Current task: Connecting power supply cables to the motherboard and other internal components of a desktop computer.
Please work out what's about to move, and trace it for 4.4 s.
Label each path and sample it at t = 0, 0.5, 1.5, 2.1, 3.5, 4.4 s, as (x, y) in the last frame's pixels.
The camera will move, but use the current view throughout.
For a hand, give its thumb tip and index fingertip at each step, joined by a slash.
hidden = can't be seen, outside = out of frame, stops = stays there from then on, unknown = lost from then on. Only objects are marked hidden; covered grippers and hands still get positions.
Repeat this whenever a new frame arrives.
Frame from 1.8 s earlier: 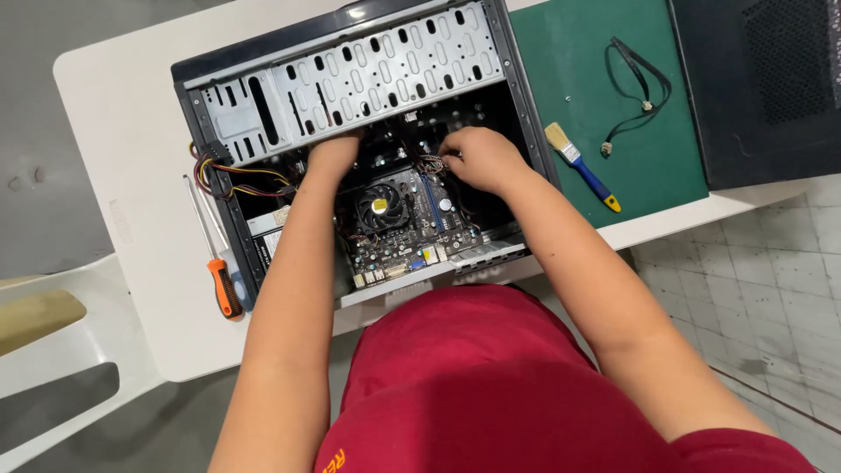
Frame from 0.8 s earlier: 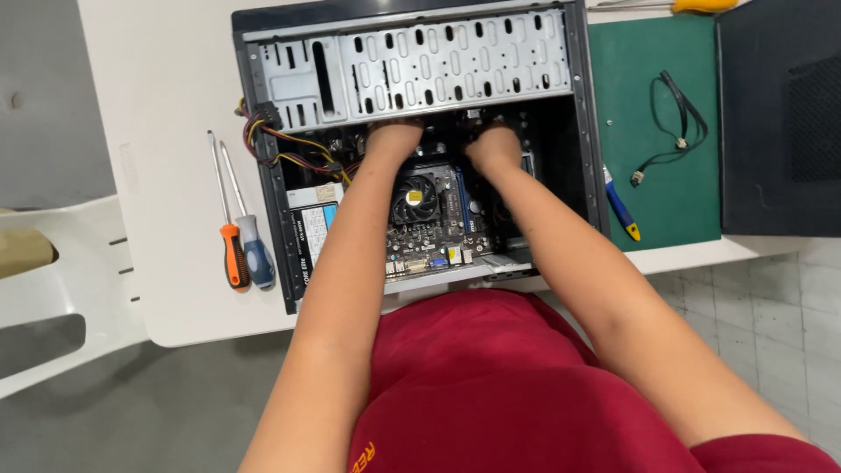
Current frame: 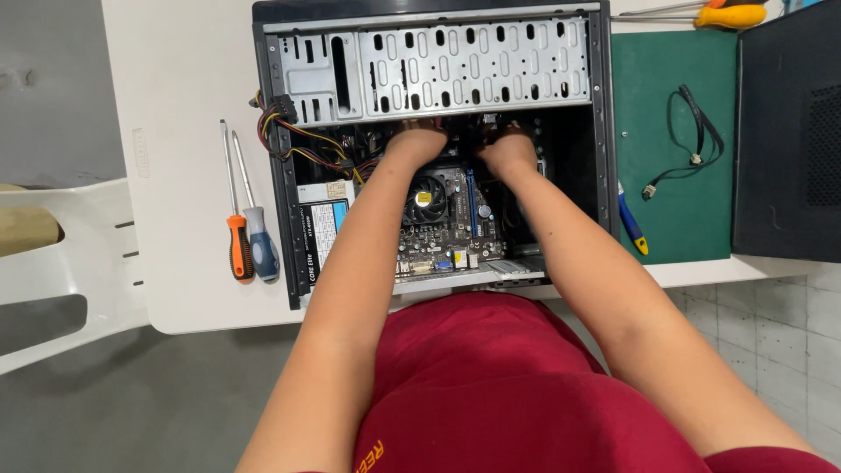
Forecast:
right hand: (482, 143)/(491, 147) (484, 141)/(495, 144) (485, 144)/(501, 144) (485, 142)/(500, 143) (460, 148)/(479, 132) (439, 144)/(473, 127)

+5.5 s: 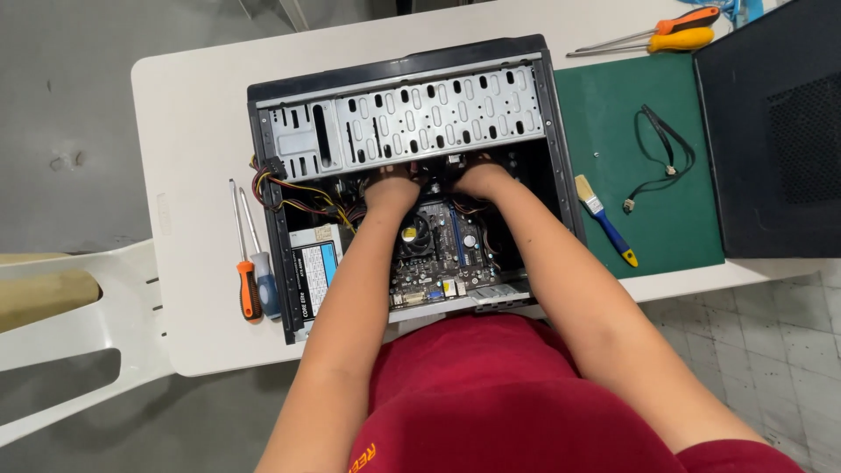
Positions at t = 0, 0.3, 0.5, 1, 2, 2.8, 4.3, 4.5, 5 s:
red, yellow and black power cable bundle: (269, 184) (269, 184) (269, 184) (269, 184) (268, 179) (249, 189) (359, 176) (363, 172) (341, 177)
left hand: (420, 172)/(404, 172) (411, 197)/(395, 191) (413, 194)/(394, 177) (295, 201)/(277, 184) (285, 223)/(276, 173) (210, 182)/(238, 183) (323, 222)/(331, 205) (404, 216)/(367, 215) (326, 184)/(340, 189)
right hand: (441, 182)/(459, 171) (462, 188)/(472, 178) (470, 203)/(463, 184) (467, 193)/(466, 195) (450, 202)/(457, 194) (446, 196)/(458, 199) (442, 209)/(443, 206) (441, 207)/(443, 204) (436, 201)/(438, 202)

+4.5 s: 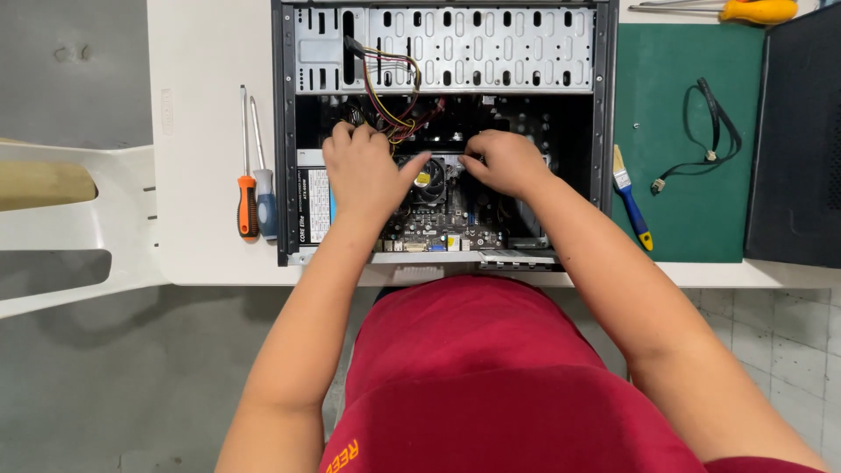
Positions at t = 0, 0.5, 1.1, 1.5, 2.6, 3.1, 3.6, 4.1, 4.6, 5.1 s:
red, yellow and black power cable bundle: (389, 99) (365, 97) (420, 165) (418, 127) (433, 131) (425, 131) (430, 151) (438, 161) (433, 144) (430, 121)
left hand: (424, 156)/(384, 149) (348, 102)/(362, 111) (431, 188)/(432, 204) (378, 175)/(380, 138) (372, 169)/(364, 162) (375, 142)/(418, 152) (402, 147)/(413, 148) (419, 154)/(424, 155) (390, 144)/(398, 151) (379, 128)/(388, 129)
right hand: (464, 156)/(466, 154) (461, 147)/(463, 149) (410, 124)/(408, 112) (462, 107)/(457, 90) (489, 118)/(482, 104) (482, 143)/(476, 114) (498, 117)/(434, 171) (437, 176)/(434, 158) (476, 138)/(466, 134) (483, 128)/(477, 121)

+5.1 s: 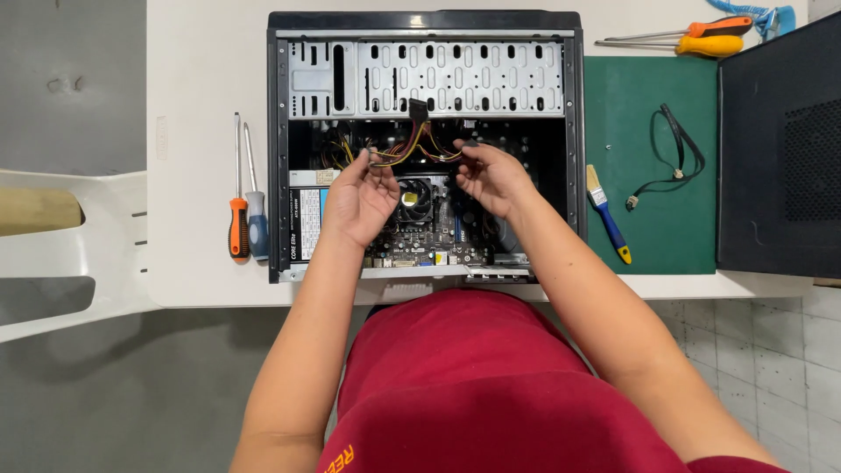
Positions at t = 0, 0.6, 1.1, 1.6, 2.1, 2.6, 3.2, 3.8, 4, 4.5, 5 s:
red, yellow and black power cable bundle: (414, 146) (432, 147) (451, 150) (450, 152) (455, 149) (455, 157) (453, 151) (454, 159) stops
left hand: (367, 152)/(375, 153) (392, 138)/(400, 147) (432, 128)/(430, 133) (445, 140)/(438, 139) (451, 135)/(443, 138) (458, 131)/(449, 135) (475, 141)/(444, 137) (465, 141)/(450, 147) (460, 139)/(441, 148) (480, 135)/(460, 142) (465, 135)/(446, 138)
right hand: (464, 152)/(458, 145) (470, 160)/(470, 146) (472, 176)/(482, 156) (472, 178)/(482, 157) (486, 150)/(488, 149) (469, 159)/(477, 156) (472, 149)/(471, 152) (469, 160)/(471, 161) (470, 158)/(473, 160) (464, 163)/(471, 162) (457, 164)/(466, 162)

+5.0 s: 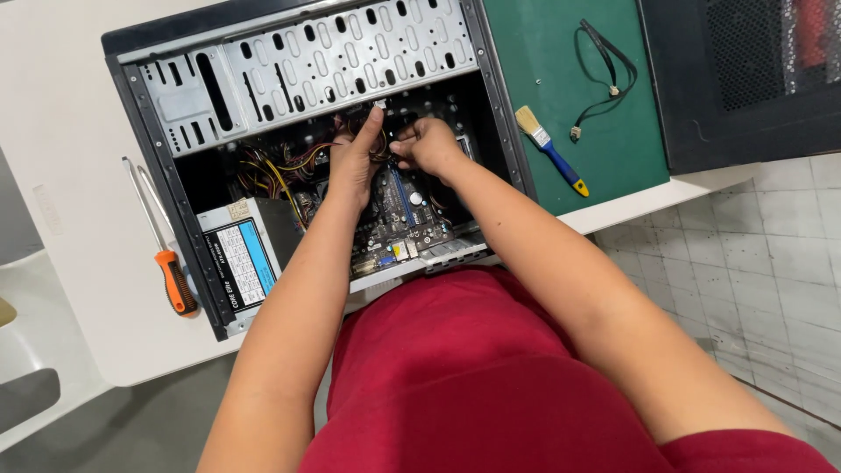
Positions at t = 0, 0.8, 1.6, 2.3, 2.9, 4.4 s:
red, yellow and black power cable bundle: (381, 145) (380, 142) (381, 143) (381, 139) (379, 138) (380, 169)
left hand: (383, 116)/(366, 122) (384, 100)/(359, 99) (386, 117)/(372, 119) (385, 116)/(373, 126) (387, 100)/(371, 110) (377, 97)/(375, 107)
right hand: (389, 146)/(399, 140) (389, 136)/(395, 139) (390, 135)/(399, 133) (391, 146)/(403, 129) (393, 140)/(403, 142) (394, 200)/(407, 196)

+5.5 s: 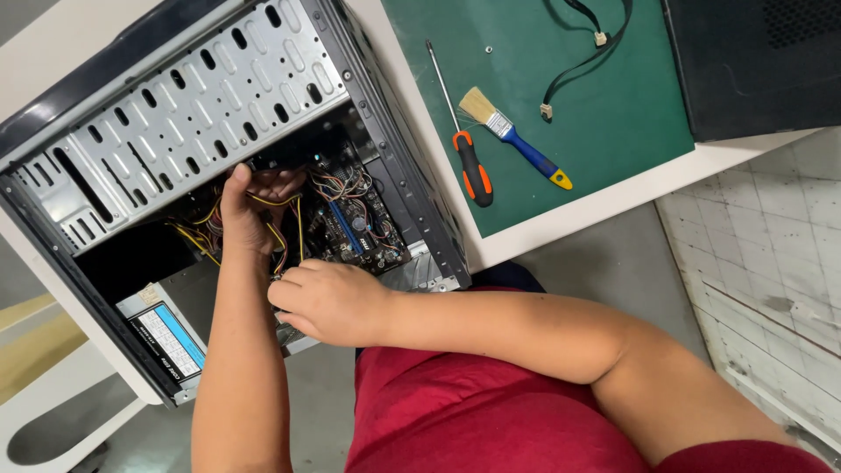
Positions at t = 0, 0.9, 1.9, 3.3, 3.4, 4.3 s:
red, yellow and black power cable bundle: (284, 230) (254, 264) (271, 242) (289, 220) (290, 218) (277, 199)
left hand: (239, 168)/(268, 181) (250, 177)/(262, 172) (258, 168)/(266, 160) (255, 174)/(279, 156) (250, 184)/(275, 165) (228, 189)/(241, 192)
right hand: (281, 315)/(284, 302) (262, 327)/(257, 286) (278, 264)/(282, 236) (315, 205)/(323, 198) (322, 197)/(330, 189) (296, 188)/(310, 176)

